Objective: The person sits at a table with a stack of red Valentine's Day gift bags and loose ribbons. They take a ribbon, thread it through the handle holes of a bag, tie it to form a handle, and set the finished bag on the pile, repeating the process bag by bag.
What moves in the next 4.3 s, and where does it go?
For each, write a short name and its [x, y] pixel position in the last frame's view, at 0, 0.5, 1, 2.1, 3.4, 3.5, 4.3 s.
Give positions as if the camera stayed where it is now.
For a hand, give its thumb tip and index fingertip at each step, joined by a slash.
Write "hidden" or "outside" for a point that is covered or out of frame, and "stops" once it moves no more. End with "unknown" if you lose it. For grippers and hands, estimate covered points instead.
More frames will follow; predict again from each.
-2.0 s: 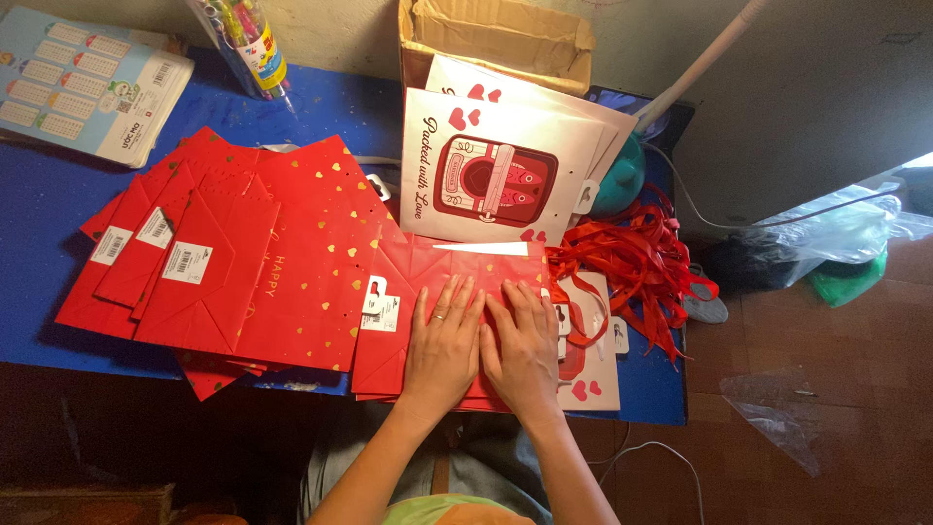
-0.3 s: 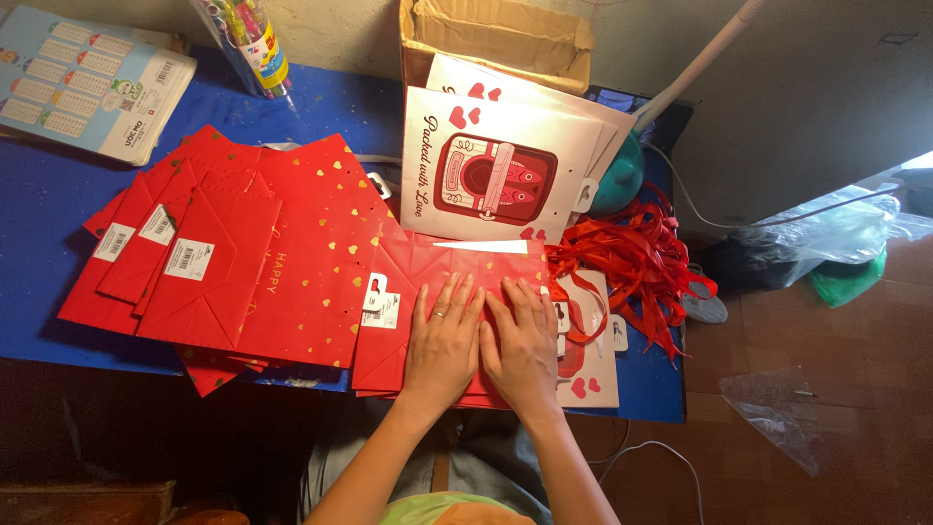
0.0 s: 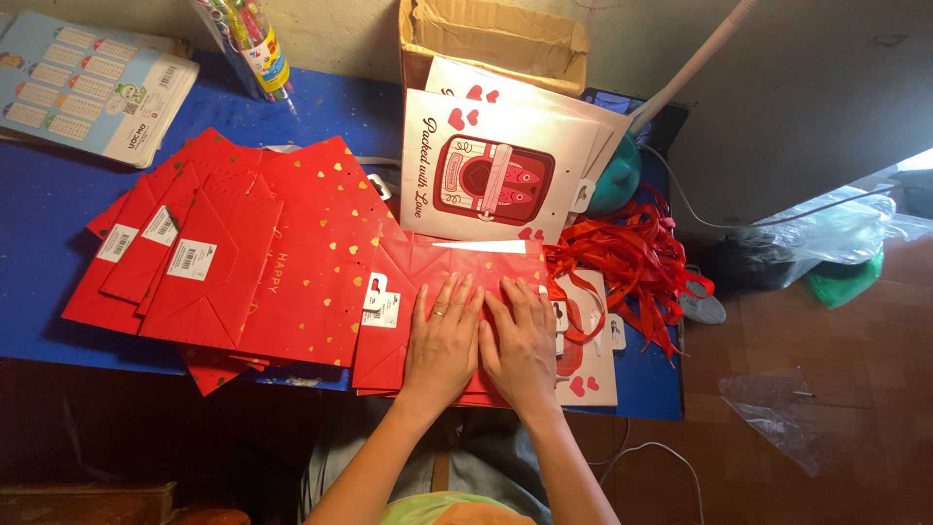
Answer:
red Valentine gift bag with gold hearts: [452, 322] [452, 322] [429, 334] [417, 346] stops
red satin ribbon handle: hidden [508, 322] hidden [478, 329] [475, 348] [475, 350] [489, 353]
left hand: [477, 325]/[479, 288] [463, 329]/[464, 292] [501, 310]/[490, 300] [480, 327]/[473, 323] [467, 313]/[465, 313] [466, 315]/[464, 314] [493, 331]/[491, 317]
right hand: [484, 324]/[491, 293] [539, 312]/[536, 288] [515, 344]/[514, 318] [507, 327]/[502, 323] [504, 331]/[497, 322] [501, 333]/[501, 331] [511, 331]/[508, 323]

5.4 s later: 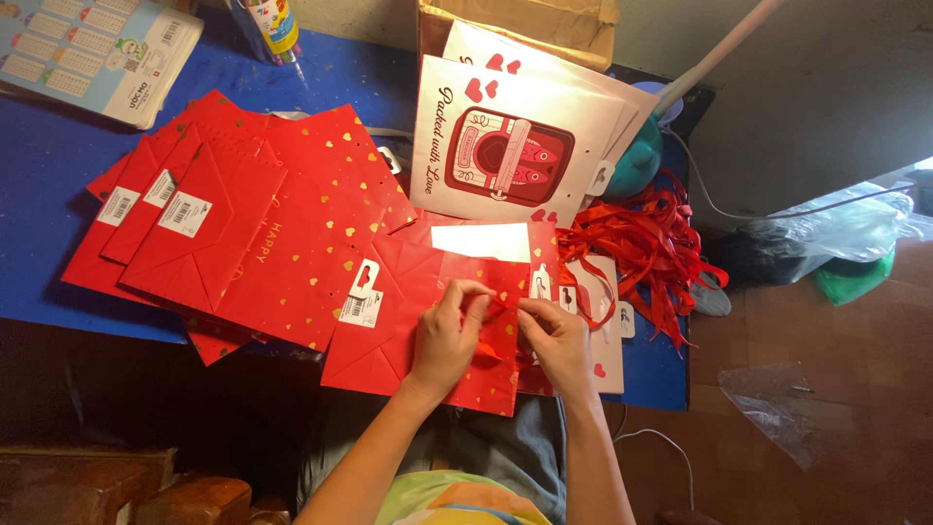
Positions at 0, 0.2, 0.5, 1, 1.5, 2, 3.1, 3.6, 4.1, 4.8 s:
red satin ribbon handle: [488, 335] [493, 337] [485, 330] [489, 336] [488, 337] [480, 341] [429, 276] [430, 281] [429, 282] [441, 278]
left hand: [491, 301]/[483, 293] [497, 304]/[491, 297] [497, 306]/[487, 287] [499, 309]/[495, 298] [497, 308]/[490, 301] [482, 295]/[478, 284] [514, 348]/[487, 334] [503, 343]/[491, 336] stops
right hand: [520, 313]/[515, 305] [519, 315]/[513, 306] [518, 321]/[516, 306] [520, 314]/[517, 307] [519, 313]/[520, 307] [524, 305]/[520, 304] [518, 351]/[513, 328] [545, 330]/[548, 317] [531, 327]/[534, 321] [514, 341]/[518, 333]

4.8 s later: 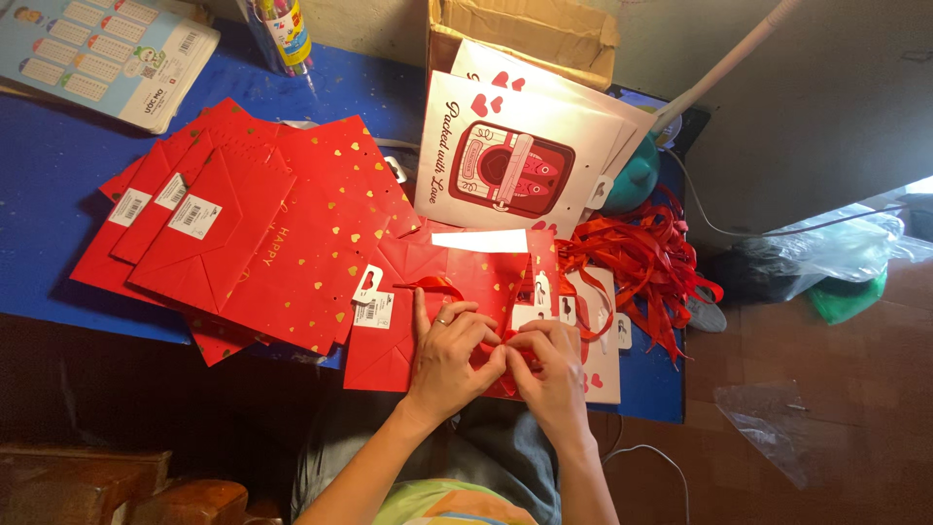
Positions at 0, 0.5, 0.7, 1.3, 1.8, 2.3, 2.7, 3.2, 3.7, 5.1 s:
red satin ribbon handle: [440, 287] [451, 304] [504, 345] [497, 361] [503, 354] [508, 362] [506, 366] hidden hidden [703, 245]
right hand: [511, 351]/[516, 343] [515, 345]/[519, 337] [517, 348]/[525, 332] [504, 353]/[511, 341] [508, 350]/[514, 339] [517, 345]/[521, 338] [512, 349]/[517, 343] [515, 349]/[516, 339] [514, 351]/[514, 340] [711, 249]/[726, 233]

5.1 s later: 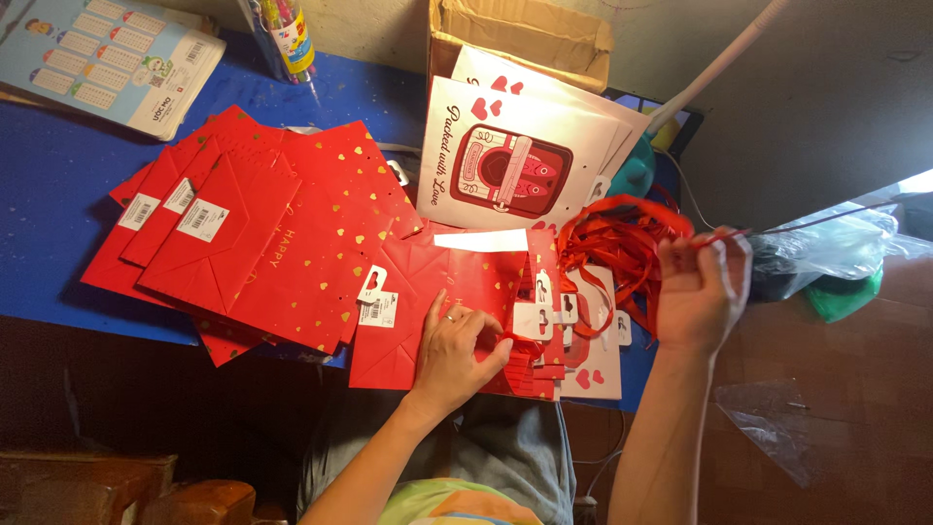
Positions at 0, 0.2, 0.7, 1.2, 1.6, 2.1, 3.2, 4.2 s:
red Valentine gift bag with gold hearts: [440, 319] [439, 320] [432, 321] [484, 247] [448, 289] [436, 306] [424, 308] [424, 310]
red satin ribbon handle: [700, 244] [663, 274] hidden hidden hidden hidden hidden hidden
red satin ribbon handle: hidden hidden hidden hidden [517, 320] [503, 316] [484, 349] [485, 353]
left hand: [507, 343]/[493, 333] [506, 341]/[492, 334] [499, 333]/[484, 331] [513, 383]/[512, 378] [510, 319]/[508, 302] [509, 323]/[492, 313] [487, 319]/[482, 319] [486, 315]/[479, 310]
right hand: [708, 247]/[722, 231] [664, 275]/[689, 255] [552, 340]/[531, 305] [567, 306]/[571, 303] [529, 324]/[527, 323] [522, 310]/[525, 289] [508, 321]/[511, 325] [515, 323]/[511, 318]

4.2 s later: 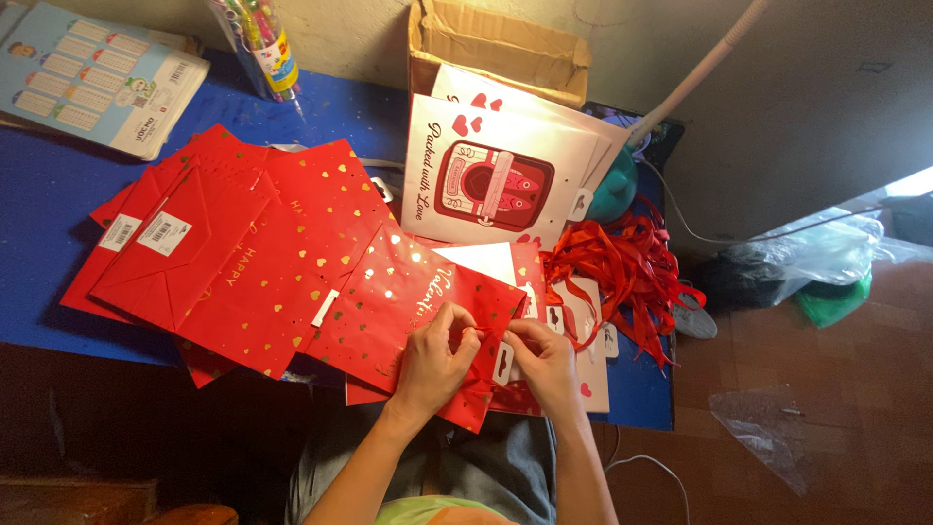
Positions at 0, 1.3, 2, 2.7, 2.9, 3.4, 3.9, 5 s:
red satin ribbon handle: [475, 366] [474, 367] [470, 365] [473, 368] [472, 367] [470, 359] [470, 355] [435, 364]
left hand: [476, 327]/[469, 322] [490, 320]/[482, 317] [478, 310]/[473, 310] [492, 331]/[486, 323] [478, 316]/[472, 314] [487, 316]/[478, 312] [487, 324]/[483, 318] [420, 285]/[408, 253]

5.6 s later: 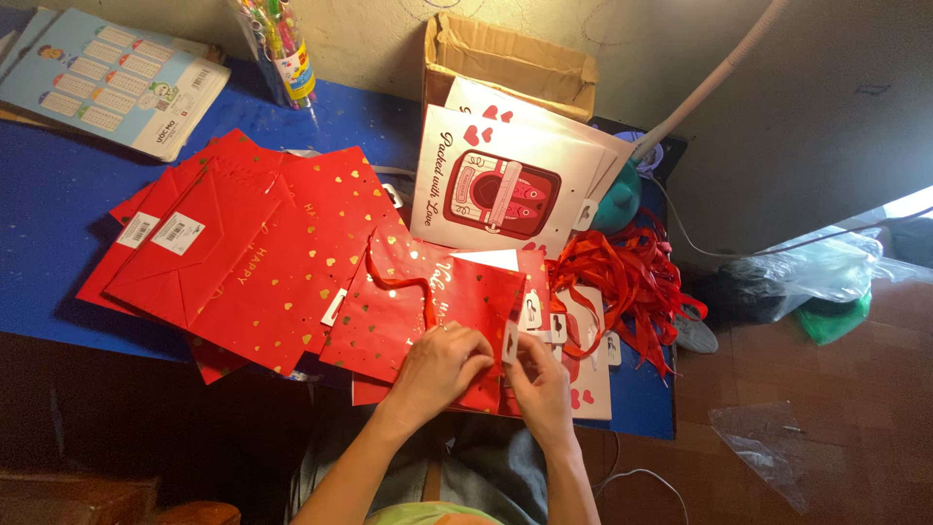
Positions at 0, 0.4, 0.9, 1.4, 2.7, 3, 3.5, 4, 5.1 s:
red satin ribbon handle: [413, 286] [413, 286] [414, 287] [397, 316] [474, 346] [469, 354] [495, 378] [507, 370] [507, 375]
right hand: [509, 358]/[507, 338] [495, 371]/[503, 361] [497, 366]/[496, 357] [494, 365]/[497, 354] [506, 352]/[511, 343] [496, 358]/[499, 351] [496, 356]/[502, 348] [500, 355]/[506, 348] [493, 364]/[501, 358]

